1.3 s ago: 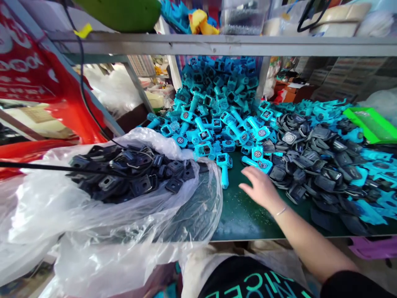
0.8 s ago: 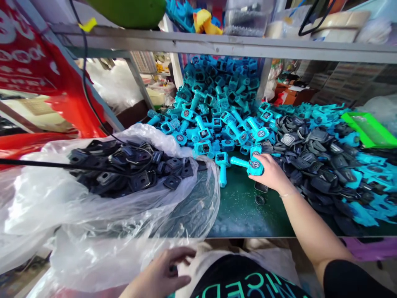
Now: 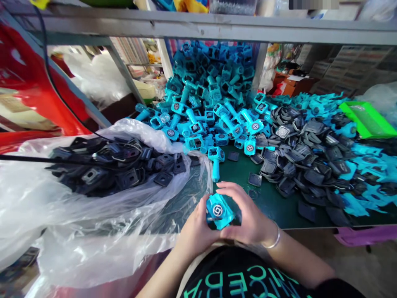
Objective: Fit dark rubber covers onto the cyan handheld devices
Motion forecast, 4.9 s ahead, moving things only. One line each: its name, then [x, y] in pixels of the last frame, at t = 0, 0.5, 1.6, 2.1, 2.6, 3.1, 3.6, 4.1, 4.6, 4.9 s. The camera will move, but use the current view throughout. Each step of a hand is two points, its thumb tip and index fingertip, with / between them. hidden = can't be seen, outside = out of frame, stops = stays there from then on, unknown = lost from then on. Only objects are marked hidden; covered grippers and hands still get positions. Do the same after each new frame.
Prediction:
cyan hammer-shaped device: [218, 212] [218, 227] [197, 219] [197, 218] [195, 220] [201, 216] [157, 236] [164, 224] [199, 208] [202, 208]
dark square rubber cover: [255, 180] [255, 180] [240, 177] [224, 210] [213, 215] [203, 195] hidden hidden hidden hidden
dark square rubber cover with hole: [163, 179] [163, 179] [163, 179] [163, 179] [163, 179] [163, 179] [173, 184] [197, 190] [211, 209] [219, 211]
left hand: [226, 228]/[213, 195] [212, 223]/[212, 206] [185, 203]/[196, 202] [187, 205]/[204, 210] [182, 205]/[209, 204] [182, 236]/[194, 192] [140, 243]/[152, 230] [146, 215]/[171, 203] [191, 193]/[200, 192] [199, 201]/[199, 188]
right hand: [220, 232]/[214, 192] [226, 205]/[223, 194] [237, 182]/[237, 170] [216, 223]/[220, 196] [213, 228]/[207, 200] [203, 255]/[209, 193] [160, 199]/[162, 187] [188, 193]/[191, 183] [211, 218]/[203, 199] [217, 217]/[207, 200]

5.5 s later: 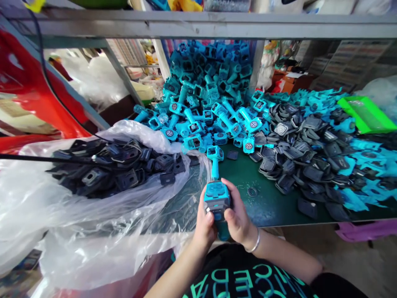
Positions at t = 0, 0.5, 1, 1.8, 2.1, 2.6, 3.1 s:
cyan hammer-shaped device: [215, 157] [215, 158] [214, 175] [190, 209] [202, 204] [202, 201] [184, 204]
dark square rubber cover: [232, 155] [232, 155] [232, 155] [221, 176] [224, 191] [217, 208] [184, 217]
right hand: [228, 215]/[221, 181] [213, 163]/[220, 158] [213, 185]/[217, 176] [217, 176]/[217, 167] [212, 206]/[216, 181] [212, 219]/[205, 189] [190, 224]/[187, 186]

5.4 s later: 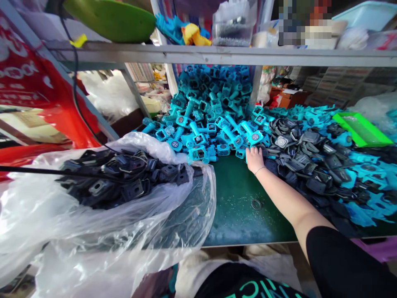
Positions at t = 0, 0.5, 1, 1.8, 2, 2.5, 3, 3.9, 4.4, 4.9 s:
cyan hammer-shaped device: [253, 150] [235, 161] [183, 235] [158, 234] [170, 210] [194, 205] [219, 203] [216, 227] [216, 218] [212, 215]
dark square rubber cover with hole: hidden hidden [188, 173] [192, 188] [194, 210] [209, 217] [221, 213] hidden hidden hidden
dark square rubber cover: hidden hidden hidden hidden hidden hidden hidden [266, 173] [235, 211] [223, 220]
right hand: [247, 158]/[246, 151] [236, 175]/[237, 150] [191, 252]/[180, 213] [182, 201]/[182, 182] [186, 221]/[192, 195] [209, 230]/[209, 197] [232, 217]/[220, 191] [262, 178]/[267, 177] [222, 230]/[230, 199] [221, 227]/[210, 208]

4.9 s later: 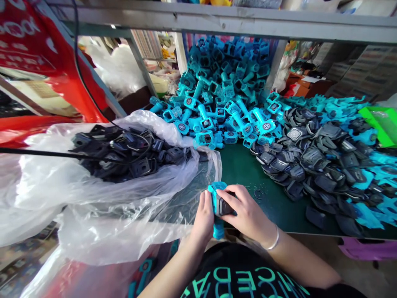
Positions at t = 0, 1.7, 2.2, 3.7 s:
cyan hammer-shaped device: [205, 139] [204, 139] [170, 211] [163, 233]
left hand: [206, 190]/[214, 189] [160, 256]/[170, 236] [157, 222]/[185, 201] [143, 234]/[176, 208]
right hand: [222, 211]/[214, 192] [206, 147]/[206, 131] [172, 172]/[175, 174] [168, 155]/[173, 150]

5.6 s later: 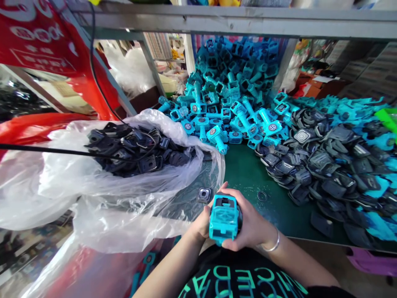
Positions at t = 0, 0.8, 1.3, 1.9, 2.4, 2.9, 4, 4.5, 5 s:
cyan hammer-shaped device: [224, 219] [218, 212] [212, 209] [219, 198] [216, 194] [215, 202] [202, 205] hidden hidden
cyan hammer-shaped device: [215, 135] [215, 135] [215, 135] [215, 135] [215, 135] [215, 135] [215, 135] [215, 135] [208, 151]
dark square rubber cover: hidden hidden [286, 164] [228, 205] [222, 209] [217, 219] [209, 219] hidden hidden
left hand: [206, 204]/[227, 184] [208, 208]/[222, 192] [192, 195]/[219, 192] [212, 188]/[220, 189] [220, 208]/[212, 184] [210, 221]/[211, 187] [203, 213]/[203, 187] unknown
right hand: [223, 250]/[222, 192] [246, 198]/[248, 175] [283, 166]/[284, 163] [226, 213]/[226, 193] [222, 218]/[222, 193] [203, 248]/[225, 176] [200, 240]/[201, 193] [209, 164]/[214, 160] [216, 165]/[217, 165]

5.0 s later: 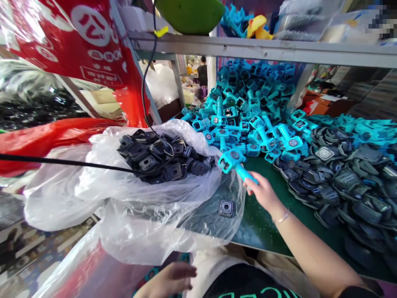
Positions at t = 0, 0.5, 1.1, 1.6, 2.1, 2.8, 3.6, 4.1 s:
cyan hammer-shaped device: [234, 162] [177, 235] [213, 211] [235, 208] [242, 208] [247, 210] [250, 201] [253, 209]
dark square rubber cover with hole: [226, 208] [226, 203] [235, 216] [247, 212] [254, 212] [259, 216] [263, 214] [258, 227]
left hand: [189, 280]/[194, 271] [164, 234]/[175, 226] [224, 218]/[202, 200] [236, 222]/[233, 198] [243, 224]/[241, 202] [240, 212]/[233, 195] [246, 218]/[235, 188] [253, 225]/[243, 191]
right hand: [243, 178]/[241, 177] [224, 216]/[222, 197] [230, 231]/[233, 201] [243, 217]/[244, 199] [249, 220]/[250, 200] [252, 225]/[252, 202] [247, 225]/[264, 193] [278, 247]/[268, 190]

